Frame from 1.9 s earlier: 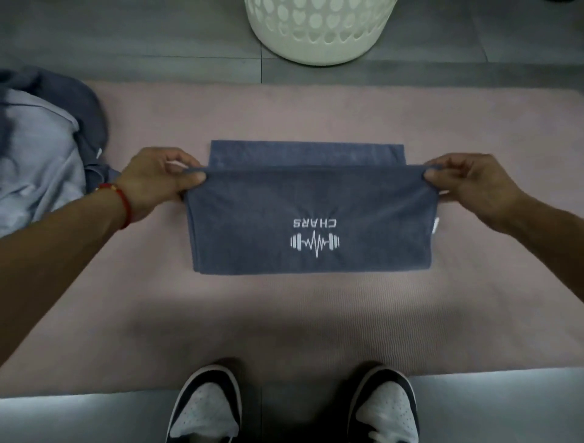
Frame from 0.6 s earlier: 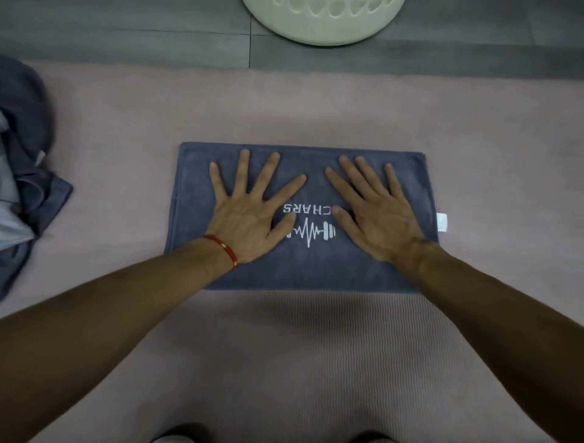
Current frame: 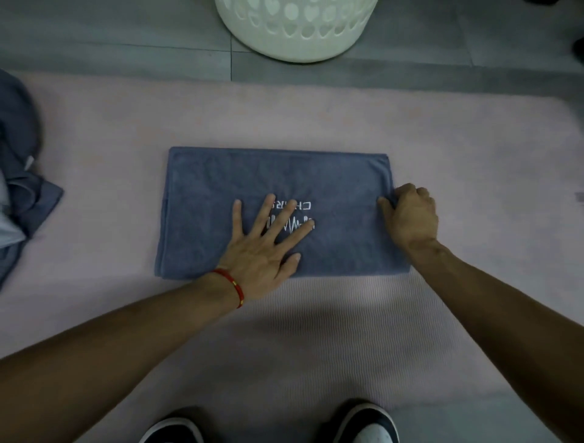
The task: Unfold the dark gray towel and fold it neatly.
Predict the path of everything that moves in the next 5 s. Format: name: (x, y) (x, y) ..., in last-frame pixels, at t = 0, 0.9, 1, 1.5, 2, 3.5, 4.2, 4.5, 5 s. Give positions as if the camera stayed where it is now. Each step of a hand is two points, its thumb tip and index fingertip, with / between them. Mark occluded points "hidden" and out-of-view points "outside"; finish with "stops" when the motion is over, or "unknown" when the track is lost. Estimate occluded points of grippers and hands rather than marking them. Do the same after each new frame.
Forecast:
dark gray towel with logo: (281, 213) (277, 214) (263, 218) (228, 225) (227, 214) (341, 244) (345, 238) (346, 234) (341, 259)
left hand: (298, 253)/(306, 220) (272, 240)/(283, 213) (248, 227)/(255, 209) (181, 219)/(180, 232) (178, 234)/(159, 236) (338, 256)/(343, 217) (325, 305)/(329, 252) (296, 276)/(306, 251) (280, 257)/(276, 261)
right hand: (383, 198)/(398, 199) (368, 178)/(374, 176) (326, 172)/(335, 170) (187, 189)/(194, 204) (253, 166)/(249, 146) (346, 243)/(347, 204) (370, 317)/(350, 256) (396, 270)/(381, 246) (405, 280)/(402, 279)

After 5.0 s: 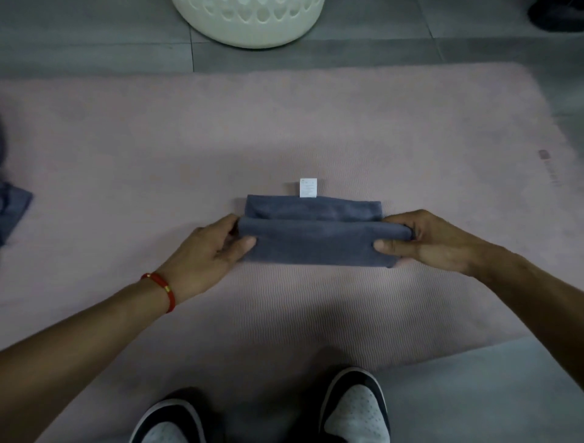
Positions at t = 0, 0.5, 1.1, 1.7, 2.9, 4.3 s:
dark gray towel with logo: (315, 233) (311, 216) (309, 218) (316, 217) (466, 90) (444, 89)
left hand: (252, 234)/(250, 240) (254, 196)/(249, 206) (257, 198)/(250, 206) (266, 203)/(256, 204) (456, 61)/(434, 65) (442, 92)/(443, 69)
right hand: (375, 245)/(373, 245) (361, 192)/(382, 174) (322, 210)/(316, 183) (373, 211)/(379, 225) (546, 61)/(556, 67) (473, 84)/(511, 71)

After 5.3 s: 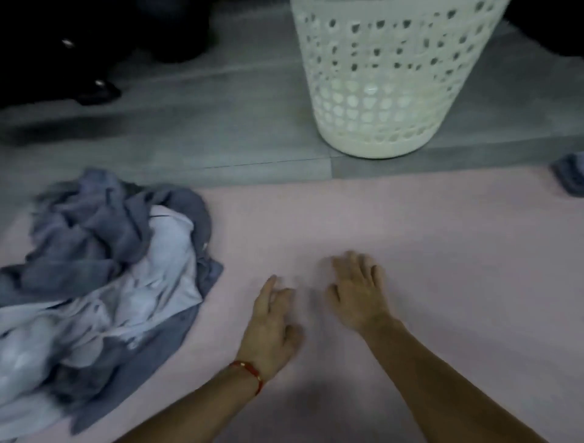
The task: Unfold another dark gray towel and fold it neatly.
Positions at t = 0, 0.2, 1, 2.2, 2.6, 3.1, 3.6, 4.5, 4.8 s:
dark gray towel with logo: (87, 237) (87, 237) (129, 264) (297, 276) (267, 271) (274, 294) (303, 349) (310, 349) (313, 348)
light gray towel: (128, 297) (128, 297) (128, 297) (85, 322) (4, 284) (92, 230) stops
left hand: (295, 325)/(294, 287) (174, 355)/(174, 310) (169, 298)/(153, 301) (146, 294)/(167, 270) (91, 269)/(83, 224) (224, 260)/(191, 245) (287, 322)/(289, 295) (320, 291)/(331, 257) (278, 254)/(299, 228)
right hand: (331, 286)/(336, 267) (217, 300)/(205, 270) (175, 252)/(172, 242) (298, 282)/(295, 284) (238, 293)/(251, 285) (279, 333)/(281, 321) (270, 273)/(281, 257) (367, 289)/(362, 277) (404, 311)/(386, 298)

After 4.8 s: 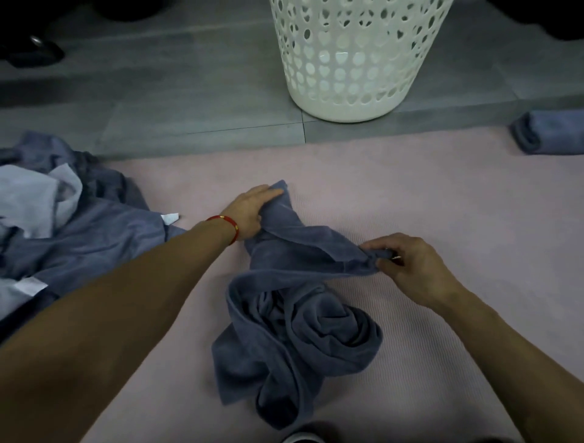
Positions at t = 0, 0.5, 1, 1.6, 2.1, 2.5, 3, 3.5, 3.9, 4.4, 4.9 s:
dark gray towel with logo: (292, 306) (313, 289) (345, 218) outside (337, 135) (436, 231) (512, 276) (497, 255) (445, 251) (431, 251) (392, 261)
left hand: (253, 219)/(274, 191) (288, 206)/(279, 202) (235, 82)/(252, 89) unknown
right hand: (378, 263)/(361, 250) (467, 258)/(462, 234) (562, 118)/(558, 99) outside outside/(580, 13) outside outside (522, 281)/(508, 267) (334, 293)/(308, 260) (366, 316)/(361, 313) (307, 267)/(300, 257)

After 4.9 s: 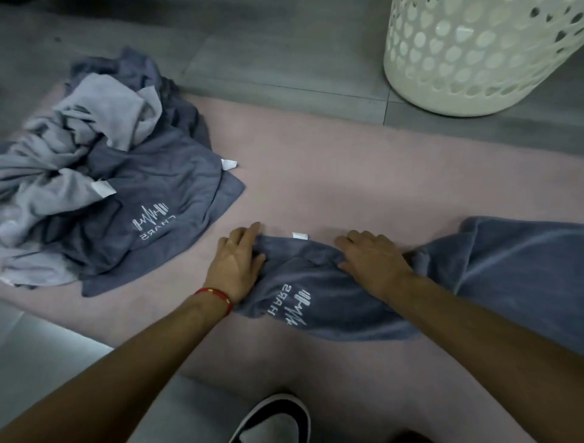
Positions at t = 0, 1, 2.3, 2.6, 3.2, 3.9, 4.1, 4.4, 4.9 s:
dark gray towel with logo: (438, 279) (469, 266) (432, 241) (427, 250) (414, 276) (414, 245) (415, 256) (415, 252) (393, 300)
left hand: (256, 255)/(253, 226) (237, 166)/(240, 166) (230, 247)/(222, 237) (183, 218)/(179, 223) (293, 288)/(304, 263) (501, 399)/(562, 402) (550, 427)/outside (521, 434)/(537, 414) (553, 236)/(557, 221)
right hand: (344, 254)/(340, 241) (377, 252)/(370, 239) (355, 313)/(340, 276) (357, 269)/(346, 257) (405, 338)/(396, 317) outside outside outside outside

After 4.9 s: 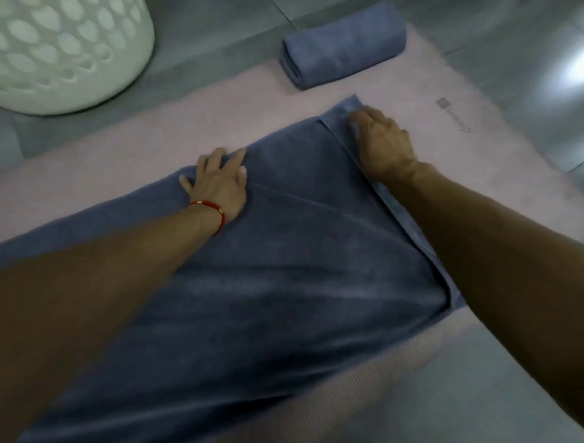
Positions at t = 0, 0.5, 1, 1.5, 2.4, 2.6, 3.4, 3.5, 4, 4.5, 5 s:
dark gray towel with logo: (228, 292) (239, 284) (220, 270) (220, 270) (245, 237) (247, 243) (276, 247) (283, 250) (286, 257) (277, 248) (261, 248)
left hand: (240, 168)/(241, 150) (213, 141)/(207, 135) (233, 146)/(216, 140) (92, 364)/(105, 310) outside outside outside outside (5, 179)/outside (343, 58)/(346, 55) (345, 100)/(351, 97)
right hand: (360, 134)/(352, 118) (344, 94)/(344, 87) (392, 222)/(422, 196) (184, 337)/(211, 258) outside outside (26, 436)/outside (47, 430)/outside (279, 313)/(258, 311) (500, 281)/(486, 269) (482, 263)/(482, 263)

